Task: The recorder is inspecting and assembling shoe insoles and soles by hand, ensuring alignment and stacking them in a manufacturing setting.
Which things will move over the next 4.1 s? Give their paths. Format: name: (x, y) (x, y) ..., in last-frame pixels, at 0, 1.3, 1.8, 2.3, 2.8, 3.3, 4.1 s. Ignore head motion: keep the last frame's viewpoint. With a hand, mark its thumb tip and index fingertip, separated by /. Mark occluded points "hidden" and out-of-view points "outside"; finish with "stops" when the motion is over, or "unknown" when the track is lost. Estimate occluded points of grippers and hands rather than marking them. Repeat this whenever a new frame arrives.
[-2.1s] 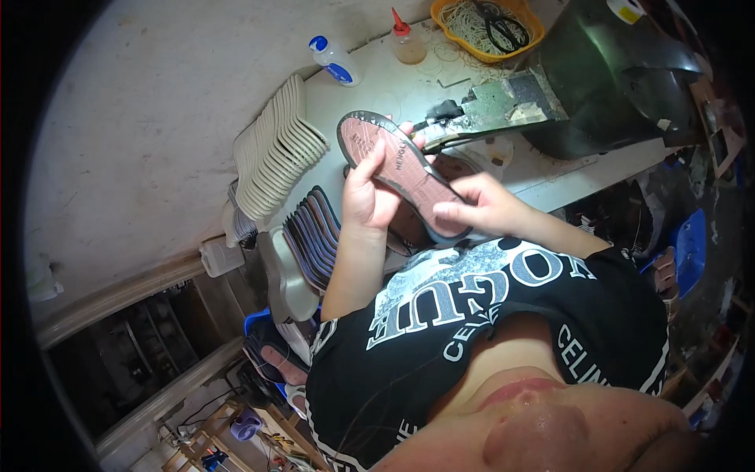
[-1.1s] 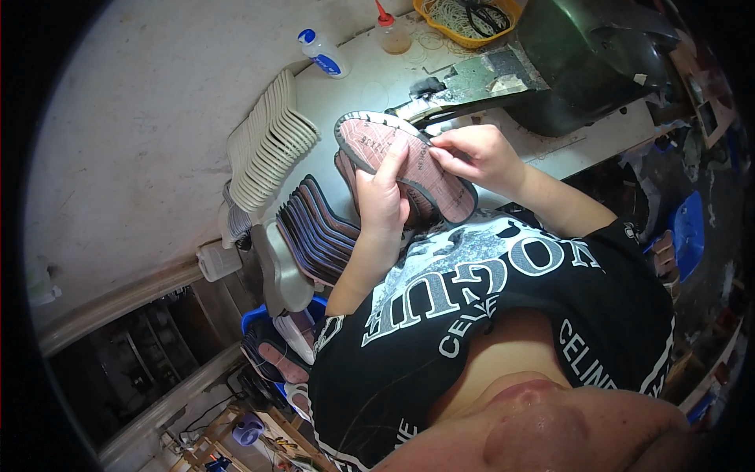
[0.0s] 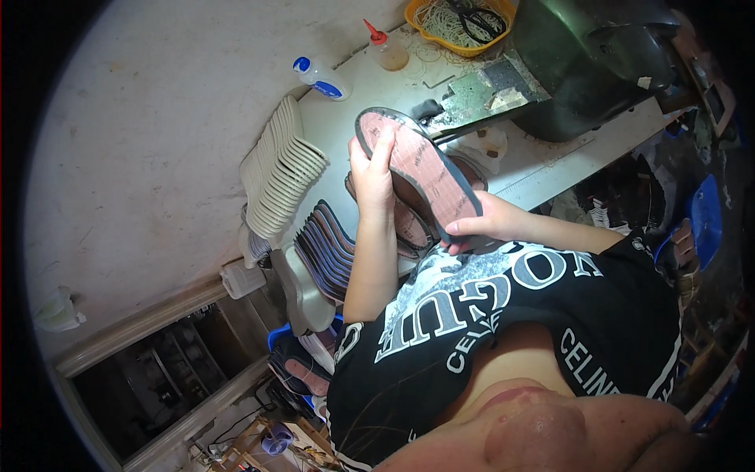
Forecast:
pink insole with dark edging: (420, 171) (395, 136) (376, 164) (431, 190) (426, 162) (389, 192) (408, 179)
left hand: (388, 129)/(381, 124) (404, 137)/(391, 126) (400, 130)/(393, 143) (409, 129)/(398, 160) (392, 111)/(380, 144) (369, 162)/(373, 148) (399, 161)/(397, 147)
right hand: (451, 228)/(442, 227) (417, 136)/(404, 160) (413, 125)/(403, 146) (430, 141)/(428, 159) (451, 163)/(443, 176) (416, 187)/(413, 178) (429, 173)/(436, 167)

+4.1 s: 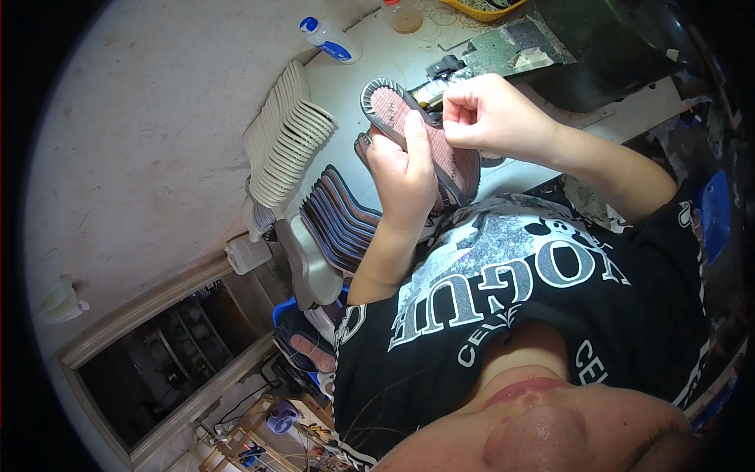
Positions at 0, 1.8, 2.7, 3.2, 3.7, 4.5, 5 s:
pink insole with dark edging: (427, 139) (387, 171) (388, 190) (389, 203) stops
pink insole with dark edging: (354, 202) (360, 204) (380, 140) (413, 133) (400, 124) (418, 111) (404, 113)
left hand: (417, 119)/(414, 106) (389, 213)/(371, 221) (382, 151)/(383, 134) (423, 147)/(414, 130) (379, 82)/(367, 73) (390, 65)/(386, 78) (411, 113)/(410, 78)
right hand: (449, 133)/(457, 128) (419, 195)/(412, 163) (427, 186)/(407, 173) (447, 169)/(451, 169) (453, 172)/(438, 168) (456, 147)/(448, 159) (425, 119)/(416, 137)

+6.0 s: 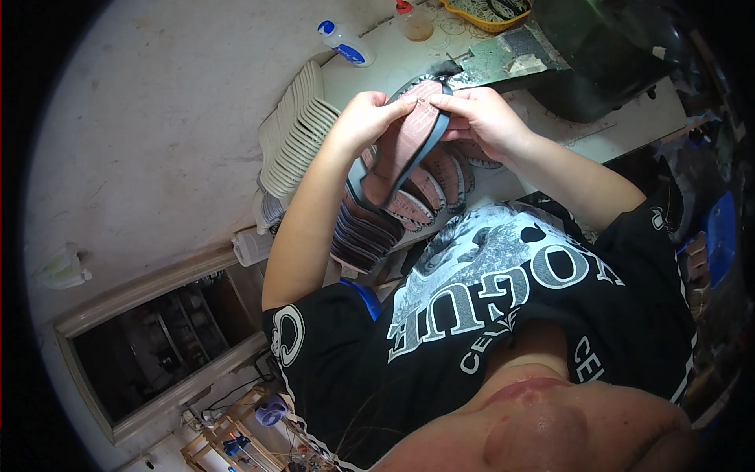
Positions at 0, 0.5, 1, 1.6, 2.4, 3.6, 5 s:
pink insole with dark edging: (403, 142) (438, 128) (428, 115) (418, 91) (399, 131) (391, 122) (365, 173)
pink insole with dark edging: (332, 180) (332, 180) (332, 180) (332, 180) hidden hidden (343, 161)
left hand: (412, 104)/(400, 116) (418, 110)/(396, 126) (398, 89)/(385, 113) (410, 91)/(412, 57) (421, 111)/(399, 123) (363, 90)/(390, 101) (383, 191)/(376, 202)
right hand: (436, 96)/(432, 113) (436, 114)/(446, 120) (458, 165)/(454, 172) (427, 111)/(423, 130) (443, 100)/(433, 121) (430, 186)/(452, 190) (416, 184)/(408, 190)

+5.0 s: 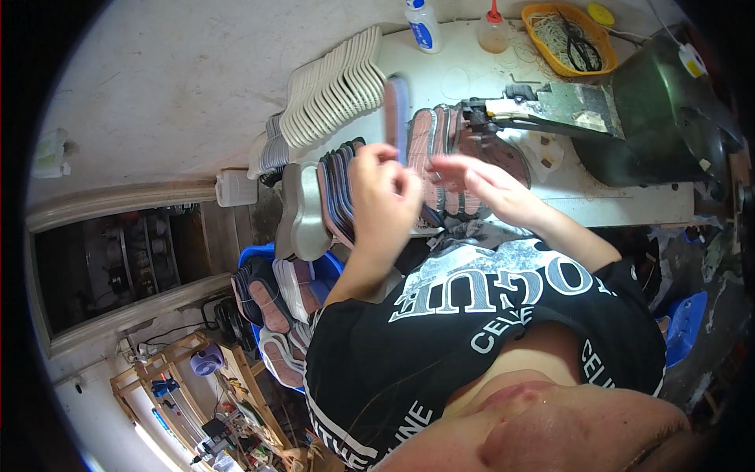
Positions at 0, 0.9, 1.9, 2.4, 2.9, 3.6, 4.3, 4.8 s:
pink insole with dark edging: (396, 130) (496, 136) (486, 120) (472, 114) (457, 99) (479, 157) (490, 132) (480, 94)
left hand: (411, 175)/(400, 182) (501, 146)/(495, 128) (474, 70)/(455, 83) (464, 59)/(427, 58) (470, 109)/(461, 87) (485, 108)/(460, 124) (475, 85)/(457, 103) (464, 58)/(451, 44)
right hand: (449, 179)/(435, 182) (495, 179)/(502, 186) (497, 176)/(484, 177) (493, 140)/(476, 147) (492, 115)/(469, 122) (489, 146)/(481, 149) (492, 185)/(479, 192) (488, 121)/(473, 135)

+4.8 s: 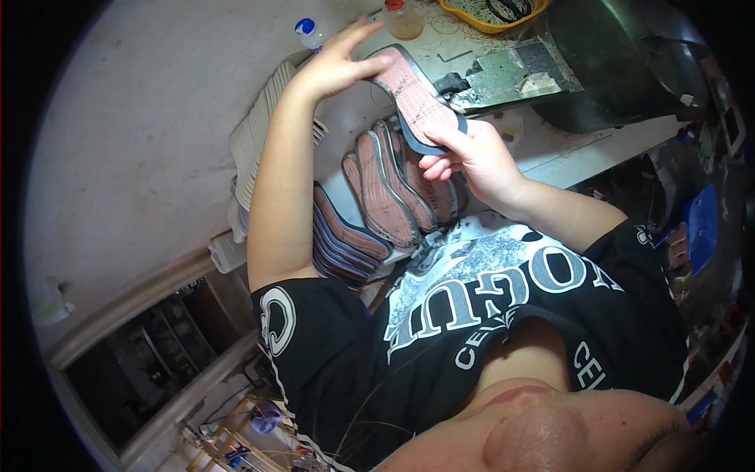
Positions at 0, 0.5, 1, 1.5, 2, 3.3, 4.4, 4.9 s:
pink insole with dark edging: (415, 100) (411, 117) (393, 116) (383, 118) (405, 175) (418, 166) (429, 145) (399, 127)
left hand: (387, 61)/(370, 48) (416, 109)/(408, 102) (414, 103)/(404, 108) (411, 104)/(398, 111) (417, 108)/(405, 131) (387, 139)/(391, 122) (394, 104)/(380, 101) (364, 81)/(364, 87)
right hand: (434, 126)/(424, 144) (435, 110)/(419, 133) (429, 106)/(411, 119) (431, 106)/(416, 129) (442, 102)/(430, 118) (448, 177)/(452, 159) (460, 183)/(443, 180) (422, 172)/(423, 172)

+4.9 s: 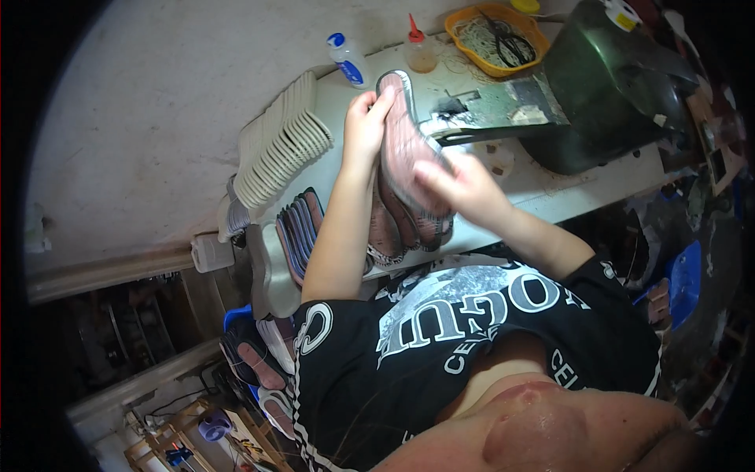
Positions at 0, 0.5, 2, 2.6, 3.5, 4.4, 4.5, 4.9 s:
pink insole with dark edging: (409, 144) (367, 207) hidden (368, 215) stops
pink insole with dark edging: (316, 210) (316, 210) (400, 173) (435, 145) (422, 136) (424, 174) (434, 172) (442, 160)
left hand: (385, 96)/(384, 103) (341, 158)/(364, 164) (412, 163)/(392, 146) (432, 104)/(415, 104) (424, 132)/(420, 105) (430, 126)/(415, 140) (436, 126)/(421, 146) (437, 132)/(421, 144)
right hand: (425, 183)/(425, 185) (387, 284)/(411, 263) (422, 194)/(428, 201) (462, 169)/(448, 169) (440, 141)/(423, 155) (444, 144)/(438, 142) (443, 162)/(441, 159) (454, 153)/(458, 165)

